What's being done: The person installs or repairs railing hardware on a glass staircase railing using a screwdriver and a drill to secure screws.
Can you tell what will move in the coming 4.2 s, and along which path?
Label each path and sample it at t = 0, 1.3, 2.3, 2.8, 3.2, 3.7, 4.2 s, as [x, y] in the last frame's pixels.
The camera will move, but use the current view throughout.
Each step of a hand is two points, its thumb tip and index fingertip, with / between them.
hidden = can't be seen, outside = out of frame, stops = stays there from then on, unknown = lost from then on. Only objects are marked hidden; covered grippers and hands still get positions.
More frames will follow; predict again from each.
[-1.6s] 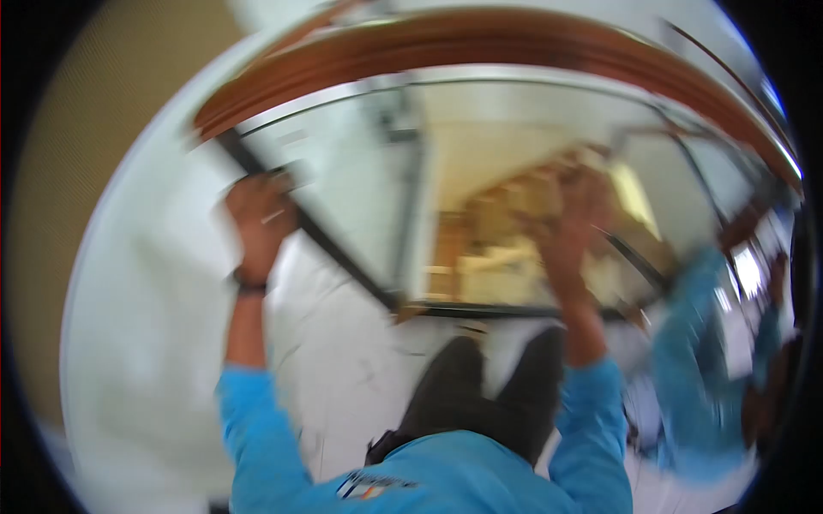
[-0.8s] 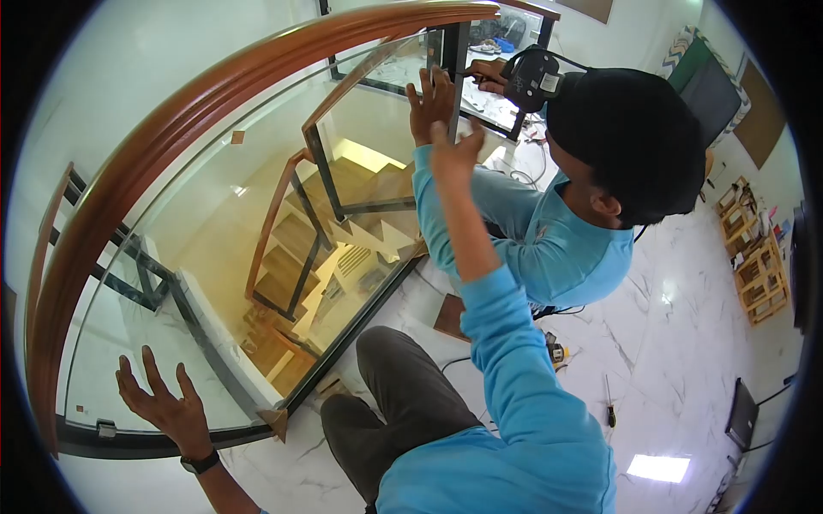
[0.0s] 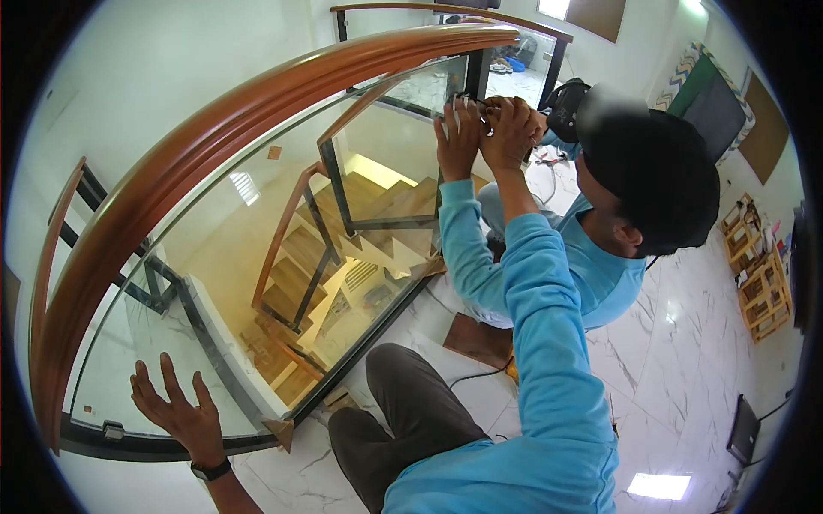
yellow folding hex key set: [489, 109] [496, 110] [525, 148] [170, 464] [162, 489] [157, 486] [148, 502]
right hand: [484, 119]/[502, 100] [483, 113]/[494, 113] [516, 119]/[501, 123] [143, 461]/[148, 447] [150, 500]/[142, 473] [145, 494]/[138, 469] [128, 495]/[133, 490]

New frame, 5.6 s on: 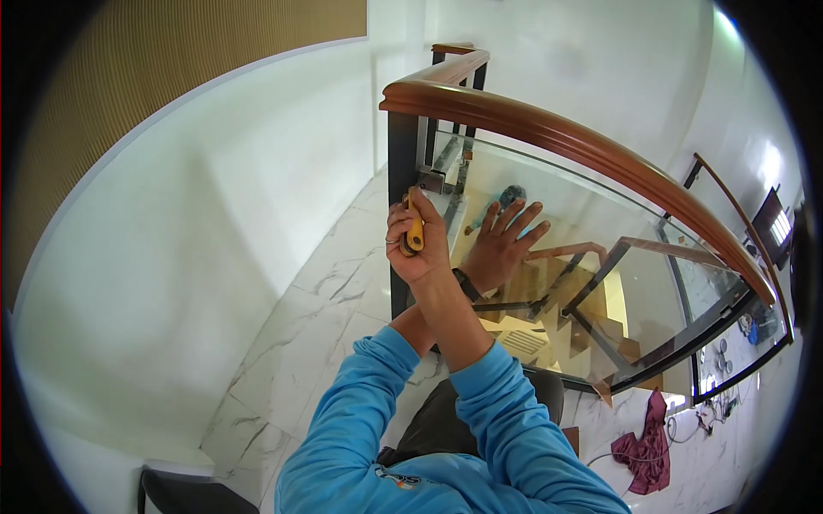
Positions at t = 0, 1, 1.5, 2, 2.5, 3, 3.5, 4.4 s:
yellow folding hex key set: [413, 227] [403, 229] [391, 239] [573, 448] outside hidden hidden [585, 288]
left hand: [526, 248]/[546, 226] [526, 253]/[549, 226] [529, 253]/[548, 226] [527, 240]/[540, 220] [533, 251]/[540, 222] [534, 246]/[552, 223] [551, 251]/[565, 226] [566, 259]/[569, 255]
right hand: [424, 190]/[401, 197] [420, 193]/[400, 209] [406, 198]/[390, 215] [564, 439]/[566, 443] outside outside [602, 424]/[603, 425] [577, 282]/[584, 275]

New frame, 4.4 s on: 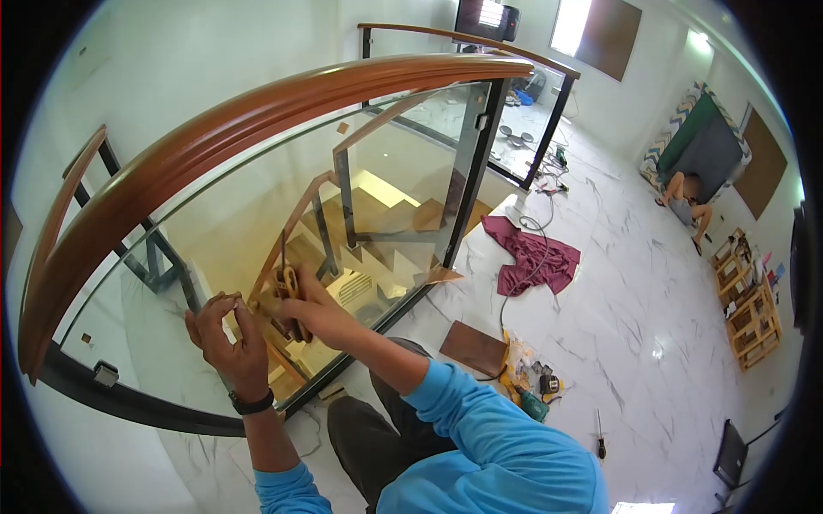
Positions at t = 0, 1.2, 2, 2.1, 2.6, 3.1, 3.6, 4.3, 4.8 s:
yellow folding hex key set: [291, 296] [288, 267] [282, 271] [278, 276] [277, 276] [267, 285] [280, 283] [279, 296] [272, 323]
small metal screw: [237, 297] [237, 278] [225, 275] [223, 278] [228, 275] [234, 271] hidden hidden hidden
left hand: [239, 306]/[235, 302] [218, 274]/[218, 274] [212, 271]/[206, 269] [212, 269]/[205, 268] [197, 288]/[190, 278] [224, 267]/[222, 264] [220, 276]/[221, 276] [213, 306]/[210, 308] [194, 312]/[194, 311]
right hand: [275, 306]/[279, 282] [298, 282]/[280, 259] [289, 280]/[279, 262] [287, 285]/[276, 267] [288, 290]/[275, 280] [265, 299]/[251, 273] [267, 293]/[254, 268] [264, 296]/[255, 270] [252, 301]/[240, 287]

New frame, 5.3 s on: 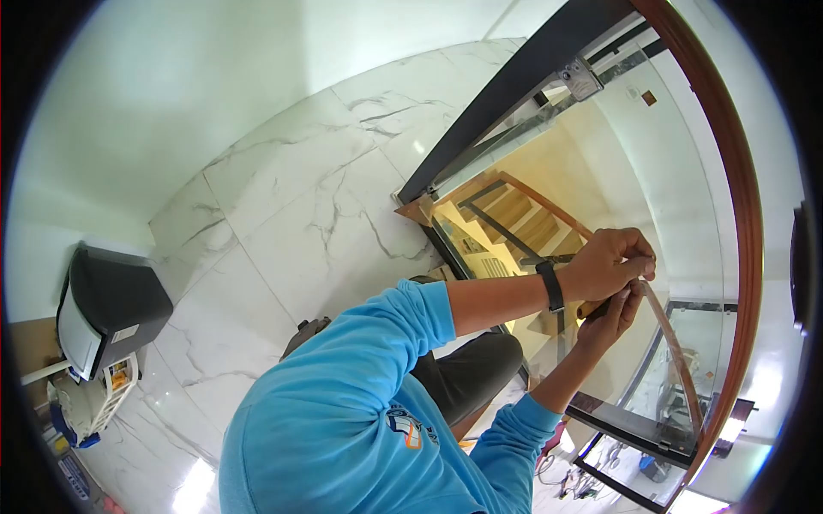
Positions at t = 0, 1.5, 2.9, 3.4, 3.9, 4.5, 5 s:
yellow folding hex key set: [598, 306] [487, 146] [537, 92] [514, 83] [512, 96] [542, 100] [514, 103]
left hand: [648, 263]/[648, 262] [487, 172]/[484, 139] [520, 120]/[538, 83] [534, 101]/[528, 71] [538, 121]/[515, 94] [555, 113]/[542, 94] [545, 131]/[526, 109]
right hand: [624, 288]/[630, 273] [565, 114]/[541, 101] [572, 75]/[555, 62] [570, 76]/[553, 64] [573, 77]/[552, 63] [569, 76]/[552, 64] [571, 74]/[551, 57]

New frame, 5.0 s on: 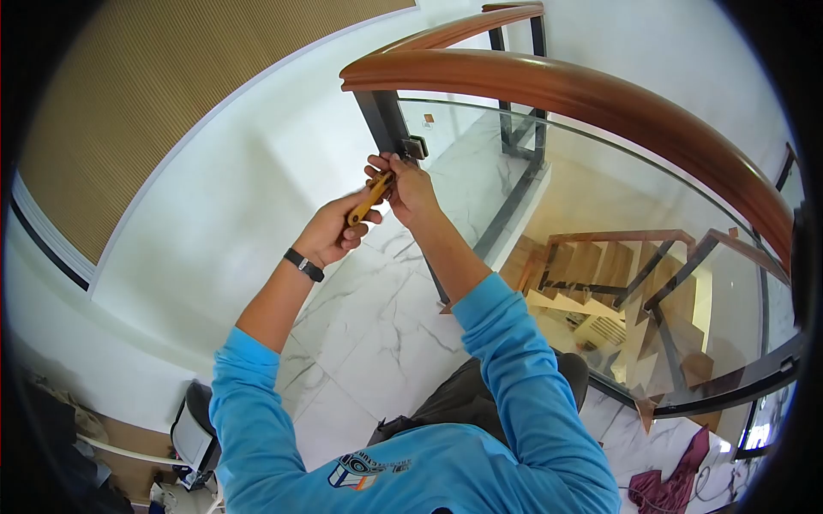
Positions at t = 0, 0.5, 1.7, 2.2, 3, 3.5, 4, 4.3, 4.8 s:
yellow folding hex key set: [369, 199] [370, 190] [369, 185] [358, 181] [343, 175] [489, 370] [480, 377] [498, 398] [632, 445]
small metal screw: hidden hidden hidden hidden hidden hidden hidden [535, 386] [674, 429]
left hand: [375, 202]/[374, 197] [373, 199]/[366, 184] [366, 201]/[363, 185] [406, 185]/[400, 168] [354, 175]/[349, 174] [490, 383]/[497, 366] [480, 387]/[490, 370] [503, 392]/[514, 395] [640, 448]/[661, 431]
right hand: [396, 153]/[381, 155] [396, 155]/[381, 158] [476, 292]/[462, 287] outside outside [595, 397]/[594, 390] [529, 370]/[523, 367] [546, 387]/[541, 384] [673, 436]/[671, 428]

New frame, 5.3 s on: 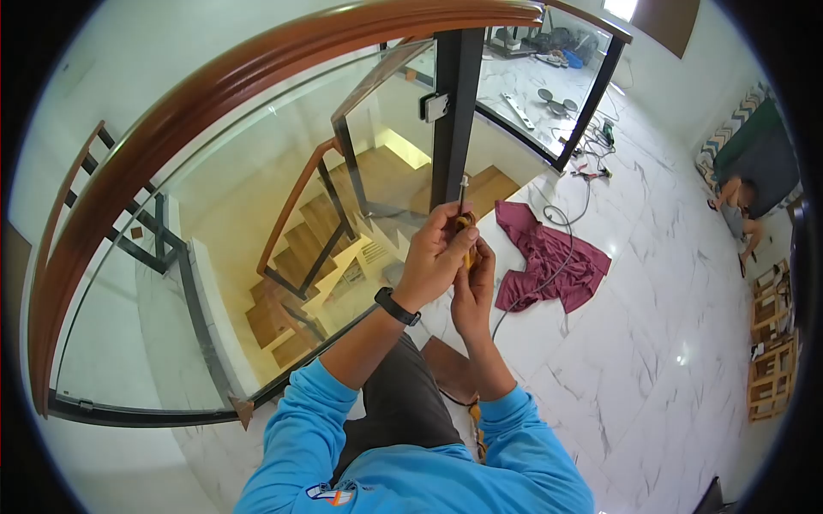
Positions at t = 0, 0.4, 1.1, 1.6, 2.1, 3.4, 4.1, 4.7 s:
yellow folding hex key set: [467, 242] [493, 185] [489, 132] [496, 135] [498, 142] [500, 139] [488, 133] [497, 136]
left hand: [472, 228]/[465, 203] [454, 123]/[468, 127] [456, 112]/[471, 114] [461, 112]/[467, 115] [473, 108]/[478, 118] [475, 126]/[476, 127] [431, 110]/[453, 120] [444, 164]/[457, 178]
right hand: [459, 261]/[472, 235] [497, 202]/[505, 183] [512, 154]/[513, 121] [509, 161]/[512, 128] [498, 144]/[510, 130] [500, 153]/[514, 135] [495, 139]/[494, 151] [493, 141]/[500, 144]

